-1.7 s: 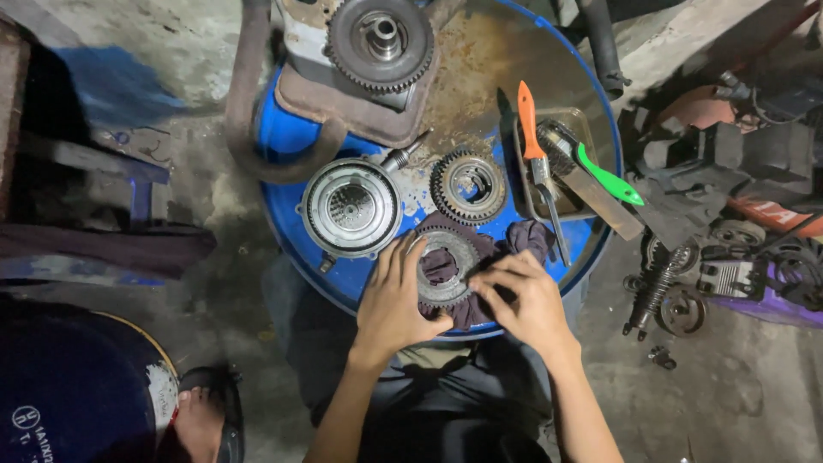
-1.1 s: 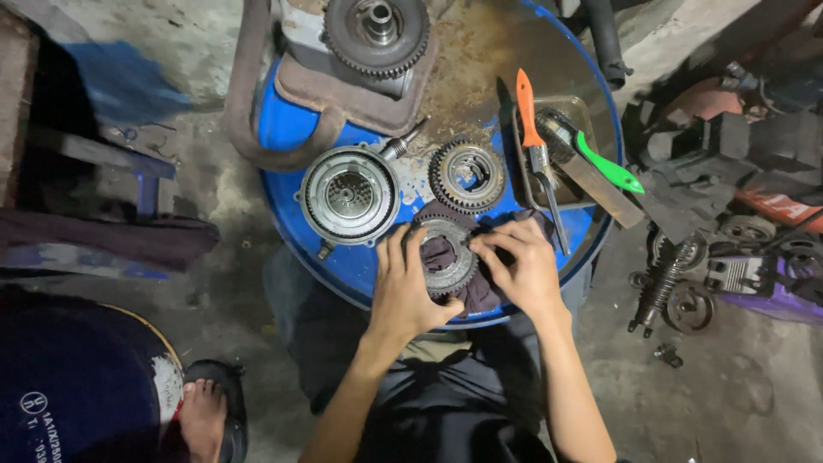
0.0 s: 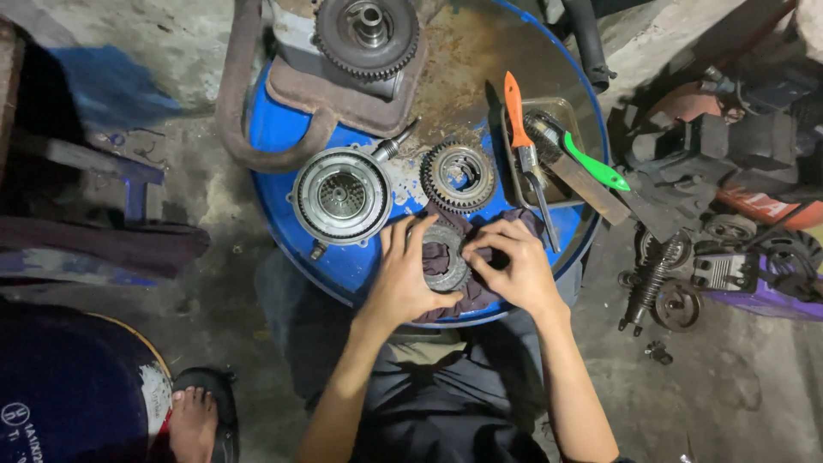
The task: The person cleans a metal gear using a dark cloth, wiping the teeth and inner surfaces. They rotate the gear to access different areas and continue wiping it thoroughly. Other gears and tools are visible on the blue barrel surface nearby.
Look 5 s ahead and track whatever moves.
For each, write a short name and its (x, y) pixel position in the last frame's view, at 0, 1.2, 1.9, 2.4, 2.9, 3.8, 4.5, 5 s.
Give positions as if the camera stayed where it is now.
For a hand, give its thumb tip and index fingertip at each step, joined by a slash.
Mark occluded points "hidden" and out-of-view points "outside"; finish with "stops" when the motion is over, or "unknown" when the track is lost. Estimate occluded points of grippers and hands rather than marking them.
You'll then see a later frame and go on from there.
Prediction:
left hand: (458, 303)/(434, 218) (447, 268)/(437, 237) (436, 262)/(435, 257) (413, 276)/(412, 262) (394, 279)/(401, 259) (395, 275)/(408, 263) stops
right hand: (464, 256)/(466, 250) (466, 246)/(465, 245) (448, 230)/(450, 227) (411, 246)/(413, 246) (424, 292)/(433, 291) (453, 231)/(456, 226) (416, 229)/(410, 235) (404, 246)/(407, 245)

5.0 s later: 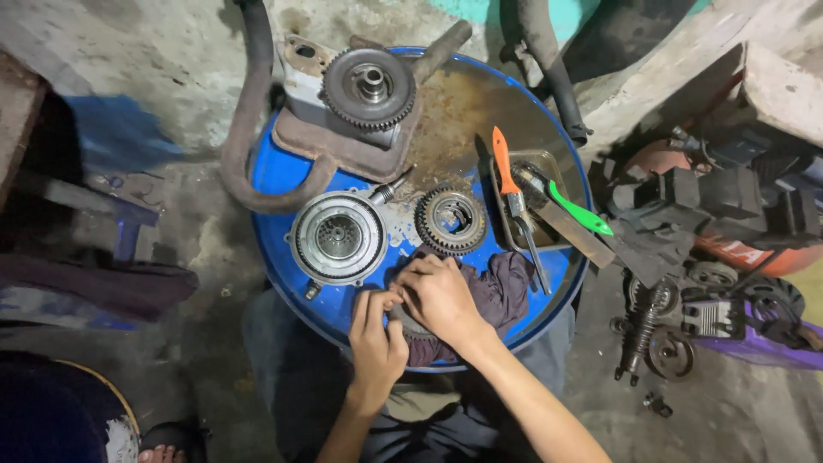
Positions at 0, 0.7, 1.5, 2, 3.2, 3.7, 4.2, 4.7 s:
flat silver ring gear: (418, 306) (422, 301) (426, 296) (425, 295) (422, 296) (422, 293) (422, 289) (418, 300)
small dark piece of sandpaper: hidden hidden (456, 300) (430, 322) (439, 255) (464, 289) (399, 304) (433, 280)
left hand: (388, 316)/(398, 305) (394, 310)/(404, 304) (388, 314)/(400, 305) (388, 320)/(394, 306) (380, 321)/(383, 300) stops
right hand: (397, 287)/(400, 287) (436, 271)/(417, 260) (472, 313)/(457, 309) (436, 332)/(444, 336) (442, 276)/(455, 267) (463, 313)/(486, 317) (405, 321)/(426, 332) (406, 286)/(409, 277)

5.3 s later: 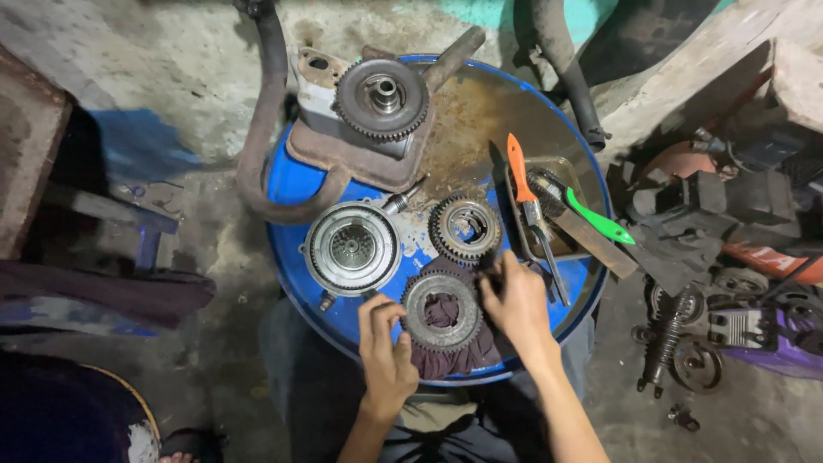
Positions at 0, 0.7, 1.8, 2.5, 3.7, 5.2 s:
left hand: (400, 332)/(406, 317) (398, 325)/(405, 314) (455, 335)/(437, 280) (473, 348)/(422, 266) (466, 352)/(416, 261) (464, 338)/(436, 249)
right hand: (486, 280)/(500, 275) (480, 304)/(481, 306) (477, 302)/(481, 303) (447, 269)/(458, 270) (426, 288)/(427, 285) (465, 271)/(471, 272)

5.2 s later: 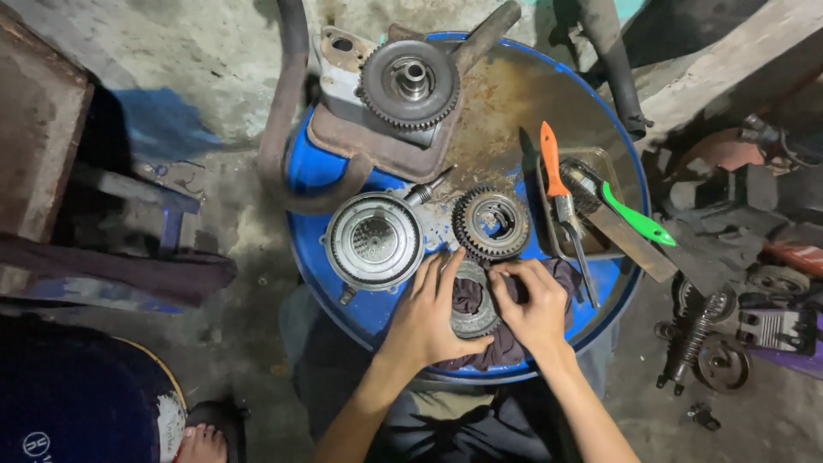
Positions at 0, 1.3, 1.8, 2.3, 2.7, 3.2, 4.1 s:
flat silver ring gear: (468, 297) (496, 284) (514, 209) (491, 225) (483, 243) (477, 241) (484, 223)
dark purple cloth: (504, 345) (515, 332) (513, 270) (508, 280) (507, 292) (516, 287) (524, 270)
left hand: (488, 342)/(461, 250) (509, 334)/(467, 252) (457, 240)/(468, 195) (455, 238)/(458, 207) (422, 222)/(430, 214) (426, 204)/(456, 202) (475, 203)/(496, 170)
right hand: (490, 272)/(496, 273) (506, 272)/(519, 270) (534, 196)/(544, 196) (513, 211)/(523, 223) (533, 208)/(523, 240) (533, 204)/(505, 188) (504, 199)/(503, 195)

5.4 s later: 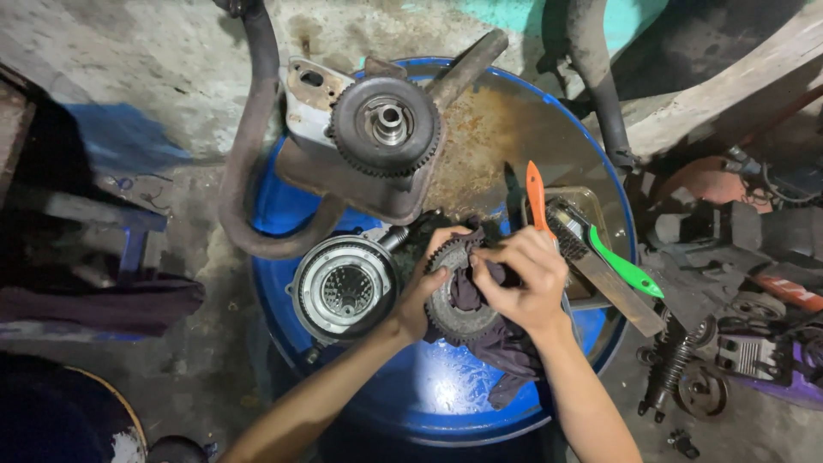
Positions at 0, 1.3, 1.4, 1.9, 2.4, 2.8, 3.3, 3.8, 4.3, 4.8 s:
left hand: (454, 272)/(470, 229) (442, 263)/(463, 230) (446, 262)/(466, 227) (438, 259)/(456, 222) (461, 261)/(475, 235) (442, 262)/(458, 223) (453, 266)/(470, 232) (448, 260)/(465, 228) stops
right hand: (475, 253)/(476, 259) (462, 263)/(457, 268) (467, 260)/(467, 263) (454, 272)/(447, 270) (480, 257)/(486, 264) (455, 263)/(451, 263) (484, 255)/(488, 262) (464, 257)/(459, 259) (464, 262)/(462, 261) (471, 264)/(469, 259)

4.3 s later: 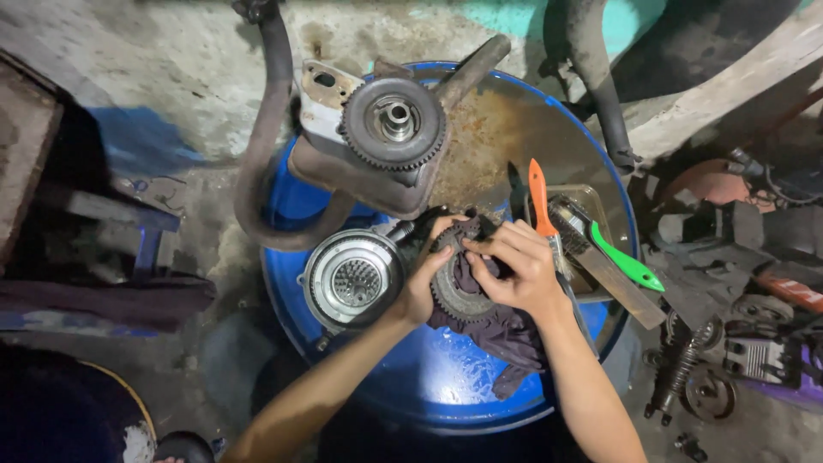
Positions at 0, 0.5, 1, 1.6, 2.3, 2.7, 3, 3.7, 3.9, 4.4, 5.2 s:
flat silver ring gear: (467, 273) (470, 272) (469, 268) (469, 278) (464, 287) (466, 287) (468, 288) (466, 291) stops
left hand: (452, 245)/(465, 218) (453, 244)/(470, 217) (457, 242)/(472, 213) (450, 249)/(461, 220) (442, 246)/(467, 234) (447, 254)/(467, 239) (449, 263)/(464, 241) (452, 266)/(469, 244) (451, 267)/(465, 242) (453, 263)/(464, 244) (458, 260)/(471, 246)
right hand: (468, 251)/(465, 249) (474, 252)/(472, 248) (475, 248)/(474, 247) (467, 247)/(480, 255) (475, 254)/(470, 242) (478, 271)/(471, 258) (483, 259)/(487, 260) (484, 259)/(498, 269) (479, 258)/(488, 268) (472, 256)/(473, 254) (472, 260)/(469, 254)

